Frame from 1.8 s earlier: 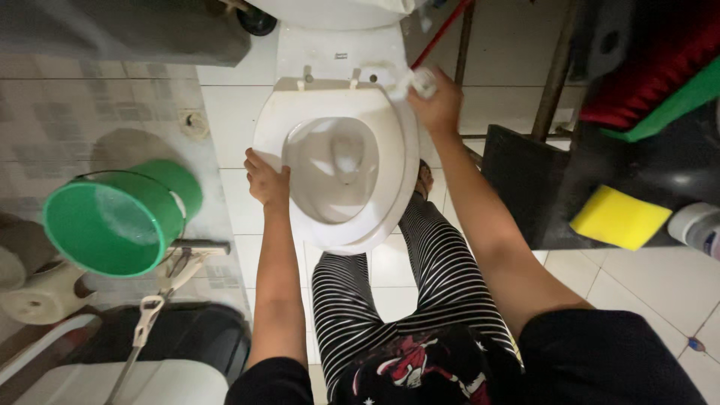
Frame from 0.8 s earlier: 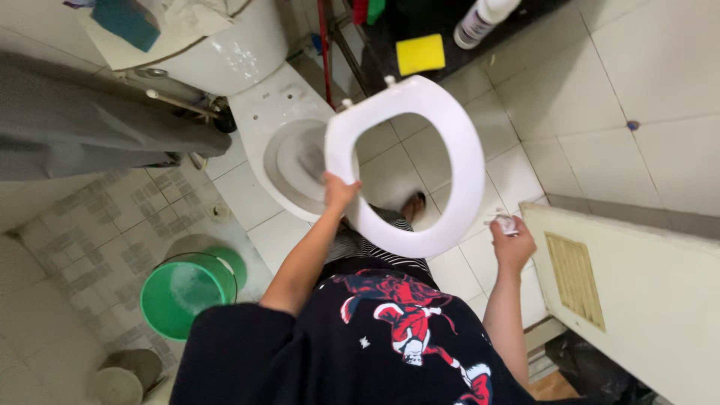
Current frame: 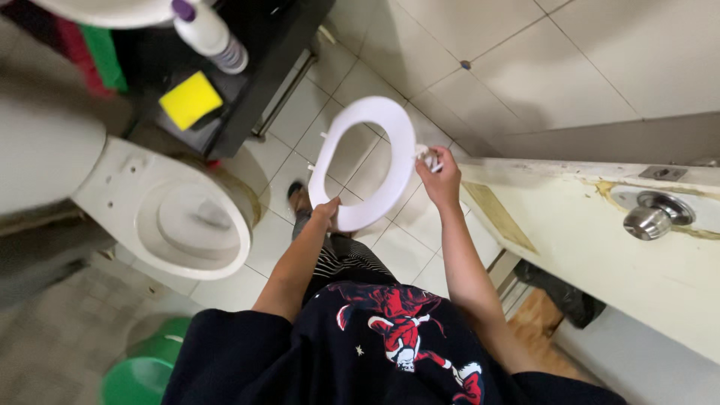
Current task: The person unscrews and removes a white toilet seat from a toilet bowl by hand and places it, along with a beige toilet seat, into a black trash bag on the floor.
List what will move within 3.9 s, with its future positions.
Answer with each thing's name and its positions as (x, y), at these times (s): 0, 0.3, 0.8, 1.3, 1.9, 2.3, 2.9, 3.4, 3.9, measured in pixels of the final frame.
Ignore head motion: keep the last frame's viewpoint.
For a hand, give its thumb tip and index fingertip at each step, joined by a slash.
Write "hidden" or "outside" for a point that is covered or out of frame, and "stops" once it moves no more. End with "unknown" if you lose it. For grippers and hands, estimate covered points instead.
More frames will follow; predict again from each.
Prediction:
white toilet seat: (362, 163) (360, 129) (378, 107) (411, 92) (408, 110) (404, 107) (421, 122) (431, 137) (437, 154)
bunch of white plastic seat fasteners: (430, 159) (423, 127) (420, 92) (423, 110) (421, 120) (416, 120) (436, 133) (449, 148) (459, 169)
stained beige toilet seat with lid: hidden hidden (327, 28) (327, 28) (315, 33) (318, 33) (351, 31) (358, 52) (378, 97)
left hand: (343, 196)/(342, 206) (346, 160)/(346, 177) (365, 146)/(355, 167) (347, 90)/(336, 100) (316, 27)/(311, 40) (327, 31)/(320, 39) (365, 58)/(348, 68) (360, 91)/(347, 93) (365, 120)/(362, 127)
right hand: (418, 161)/(430, 150) (408, 121)/(421, 112) (410, 96)/(424, 86) (424, 115)/(430, 103) (420, 124)/(425, 115) (416, 122)/(421, 115) (434, 134)/(441, 127) (447, 150)/(454, 144) (457, 173)/(464, 167)

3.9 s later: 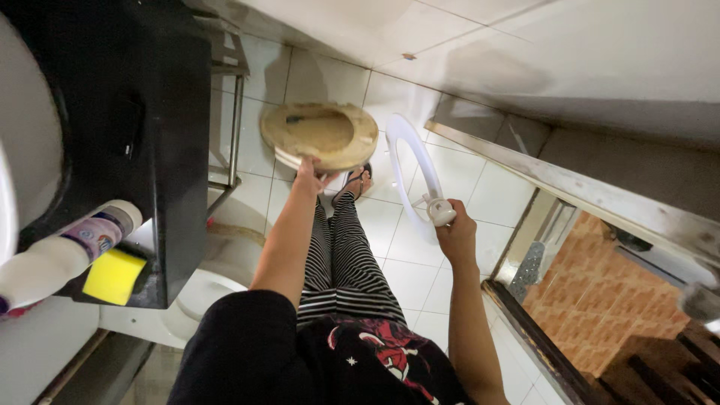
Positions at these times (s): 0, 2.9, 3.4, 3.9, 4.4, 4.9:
white toilet seat: (413, 174) hidden outside outside stops
stained beige toilet seat with lid: (318, 135) (264, 241) (278, 242) (288, 276) (287, 262) (262, 235)
left hand: (319, 155)/(321, 157) (288, 243)/(299, 234) (307, 248)/(323, 236) (310, 279)/(328, 267) (320, 283)/(328, 274) (304, 269)/(308, 258)

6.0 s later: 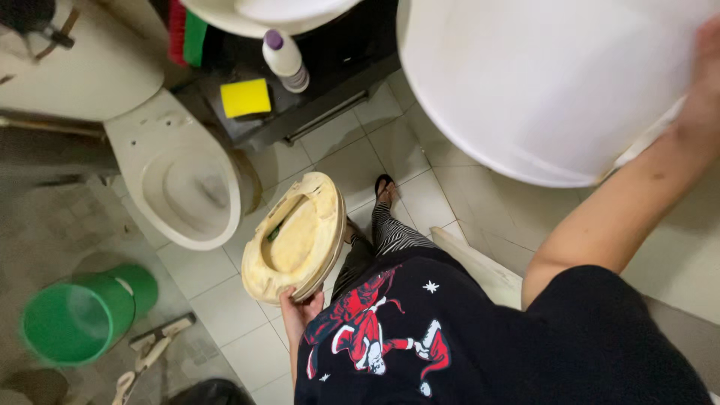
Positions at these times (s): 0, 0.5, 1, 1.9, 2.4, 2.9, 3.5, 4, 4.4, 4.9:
stained beige toilet seat with lid: (294, 239) (304, 289) (315, 302) (343, 199) (327, 229) (320, 359) outside outside outside outside
white toilet lid: (551, 79) hidden hidden outside outside outside hidden hidden hidden hidden
left hand: (291, 290)/(305, 280) (309, 329)/(321, 315) (333, 336)/(337, 321) (349, 241)/(361, 231) (346, 265)/(354, 251) (351, 359)/(351, 335) outside outside outside outside

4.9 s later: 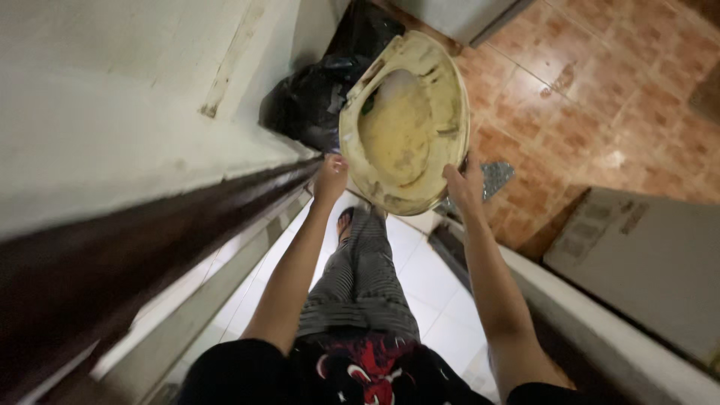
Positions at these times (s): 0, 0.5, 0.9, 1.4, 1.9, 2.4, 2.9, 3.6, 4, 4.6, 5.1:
stained beige toilet seat with lid: (404, 124) (386, 97) (383, 86) (374, 79) (345, 96) (318, 84) (316, 62) (330, 97) (338, 130) (333, 106) (341, 94)
black trash bag: (306, 107) (302, 102) (303, 103) (316, 103) (318, 94) (317, 100) (311, 98) (314, 91) (329, 99) (328, 117) (323, 126)
left hand: (347, 167)/(343, 163) (336, 126)/(326, 115) (325, 113)/(317, 100) (290, 71)/(283, 62) (294, 81)/(279, 73) (303, 111)/(297, 116) (320, 107)/(316, 90) (358, 136)/(358, 130) (342, 150)/(339, 142) (343, 150)/(342, 143) (347, 141)/(351, 121)
right hand: (449, 166)/(453, 152) (429, 101)/(430, 83) (434, 92)/(435, 72) (417, 87)/(414, 63) (342, 91)/(330, 86) (263, 101)/(252, 99) (326, 45)/(321, 17) (322, 86)/(314, 78) (305, 130)/(300, 111) (342, 104)/(348, 82) (355, 156)/(357, 156)

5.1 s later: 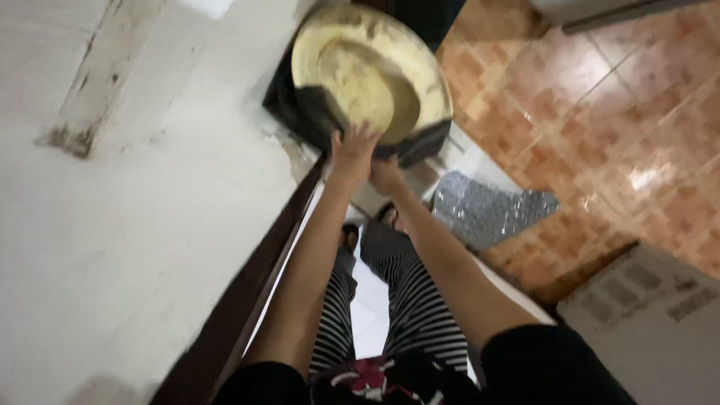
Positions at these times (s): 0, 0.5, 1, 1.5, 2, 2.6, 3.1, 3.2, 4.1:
stained beige toilet seat with lid: (369, 84) (363, 77) (370, 104) (357, 158) (350, 178) (353, 172) (362, 180) (365, 182) (383, 160)
black trash bag: (332, 118) (342, 126) (358, 148) (356, 100) (356, 91) (355, 88) (364, 100) (367, 100) (355, 108)
left hand: (364, 160)/(376, 131) (387, 140)/(374, 141) (380, 128)/(387, 124) (371, 155)/(383, 153) (353, 183)/(370, 178) (363, 173)/(376, 172) (369, 185)/(384, 182) (375, 190)/(389, 188) (418, 171)/(413, 159)
right hand: (371, 171)/(373, 168) (405, 69)/(418, 44) (402, 87)/(414, 71) (383, 119)/(380, 111) (402, 146)/(416, 121) (418, 97)/(424, 93) (426, 118)/(432, 95) (405, 139)/(399, 111) (396, 80)/(405, 62)

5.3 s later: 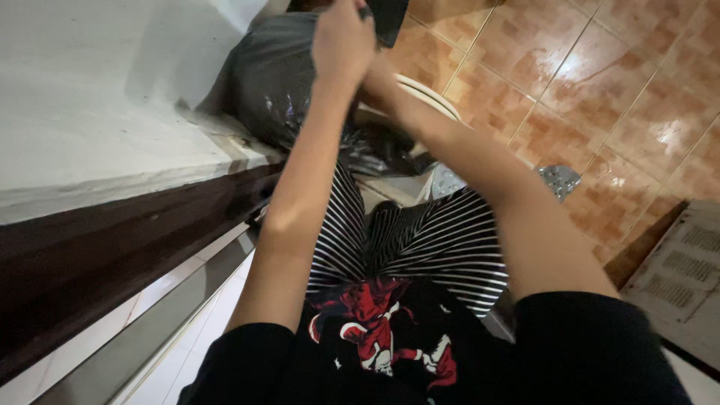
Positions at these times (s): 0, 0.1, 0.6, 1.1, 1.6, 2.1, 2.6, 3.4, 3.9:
stained beige toilet seat with lid: (405, 107) (404, 104) (408, 125) (400, 113) (395, 112) (395, 111) (400, 118) (388, 141) (383, 169)
black trash bag: (295, 90) (299, 88) (318, 88) (321, 85) (322, 83) (326, 78) (316, 77) (312, 76) (321, 92)
left hand: (365, 22)/(353, 9) (379, 17)/(366, 2) (407, 94)/(398, 56) (367, 98)/(357, 65) (347, 94)/(356, 76) (370, 105)/(354, 75) (392, 76)/(367, 61) (332, 75)/(331, 62) (342, 103)/(342, 93)
right hand: (345, 66)/(348, 53) (347, 36)/(340, 29) (415, 42)/(418, 38) (409, 50)/(411, 41) (412, 45)/(413, 36) (405, 54)/(415, 37) (394, 59)/(400, 48) (366, 112)/(370, 92) (399, 159)/(408, 140)

